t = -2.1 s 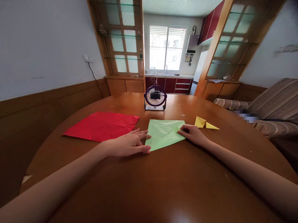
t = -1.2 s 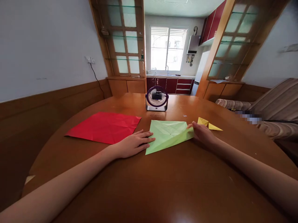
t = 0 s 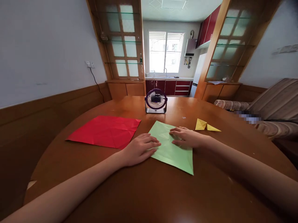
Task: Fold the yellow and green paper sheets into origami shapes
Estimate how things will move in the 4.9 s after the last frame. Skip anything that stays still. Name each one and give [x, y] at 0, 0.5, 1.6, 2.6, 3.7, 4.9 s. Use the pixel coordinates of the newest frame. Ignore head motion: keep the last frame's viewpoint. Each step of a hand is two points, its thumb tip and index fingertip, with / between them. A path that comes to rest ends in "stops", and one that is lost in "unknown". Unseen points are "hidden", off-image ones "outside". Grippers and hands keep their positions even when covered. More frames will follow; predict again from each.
green paper sheet: [171, 144] [163, 144] [167, 150] [166, 152] [165, 154] [165, 154]
left hand: [156, 151]/[162, 147] [152, 145]/[153, 141] [162, 145]/[165, 134] [160, 142]/[160, 135] stops
right hand: [172, 143]/[168, 135] [166, 135]/[164, 132] [174, 134]/[176, 130] [183, 138]/[177, 137] [182, 151]/[174, 146] [180, 157]/[172, 152]

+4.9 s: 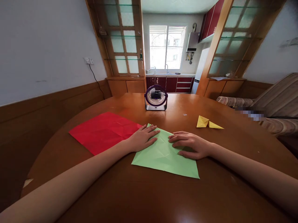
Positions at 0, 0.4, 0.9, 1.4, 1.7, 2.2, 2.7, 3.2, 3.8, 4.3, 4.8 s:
right hand: [180, 155]/[172, 150] [180, 154]/[172, 151] [180, 154]/[173, 151] [180, 154]/[173, 151] [180, 154]/[173, 151] [180, 154]/[173, 151] [180, 155]/[172, 151] [181, 156]/[173, 153] stops

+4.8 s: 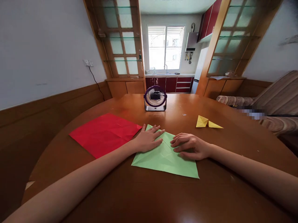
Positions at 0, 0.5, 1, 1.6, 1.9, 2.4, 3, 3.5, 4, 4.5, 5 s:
left hand: [163, 140]/[166, 131] [165, 140]/[169, 132] [155, 131]/[158, 127] [145, 124]/[148, 123] [158, 130]/[159, 121] [166, 141]/[169, 132] [169, 141]/[173, 135] [155, 129]/[158, 128] [147, 124]/[149, 124] [170, 144]/[171, 133] [157, 132]/[157, 126]

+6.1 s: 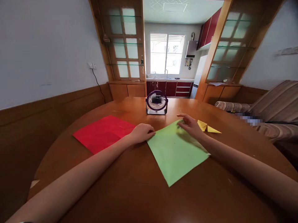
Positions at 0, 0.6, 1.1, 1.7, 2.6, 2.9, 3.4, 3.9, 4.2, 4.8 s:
green paper sheet: [175, 149] [171, 143] [171, 143] [169, 139] [166, 135] stops
left hand: [155, 133]/[154, 135] [149, 134]/[151, 133] [155, 149]/[160, 144] [156, 153]/[157, 142] [156, 147]/[155, 148] [155, 146]/[155, 148] [157, 148]/[156, 150] [160, 147]/[156, 151] [159, 147]/[152, 150] [159, 149]/[151, 149]
right hand: [178, 124]/[176, 116] [170, 144]/[165, 138] [173, 146]/[166, 138] [179, 141]/[172, 138] [183, 159]/[171, 145] [185, 156]/[173, 145] [184, 140]/[183, 144] [183, 133]/[185, 138] [181, 133]/[189, 139] [180, 136]/[181, 135]

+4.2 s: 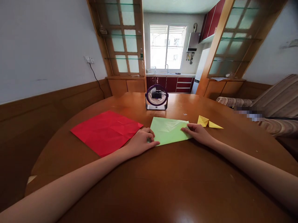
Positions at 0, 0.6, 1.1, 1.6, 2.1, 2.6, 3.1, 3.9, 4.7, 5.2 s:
left hand: [159, 143]/[152, 145] [159, 144]/[151, 144] [157, 145]/[168, 144] [160, 143]/[167, 144] [169, 140]/[173, 141] [168, 140]/[175, 138] [168, 140]/[174, 139] [169, 139]/[172, 141] [158, 145]/[163, 137] [158, 145]/[163, 136]
right hand: [181, 129]/[190, 134] [181, 132]/[182, 131] [180, 131]/[180, 134] [180, 131]/[178, 132] [181, 131]/[178, 132] [181, 131]/[178, 131] [181, 131]/[177, 131] [182, 134]/[175, 136] stops

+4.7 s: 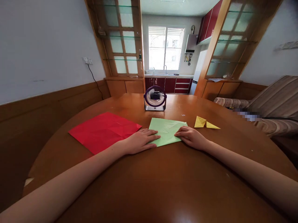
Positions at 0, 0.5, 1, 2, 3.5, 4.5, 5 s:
left hand: [157, 146]/[162, 138] [156, 146]/[161, 137] [154, 148]/[160, 137] [153, 157]/[160, 149] [160, 152]/[163, 146] [167, 155]/[167, 146] [171, 161]/[172, 142]
right hand: [179, 137]/[173, 137] [180, 136]/[174, 137] [181, 136]/[174, 137] [182, 134]/[178, 136] [184, 129]/[182, 128] [183, 129]/[182, 131] [183, 128]/[182, 131]

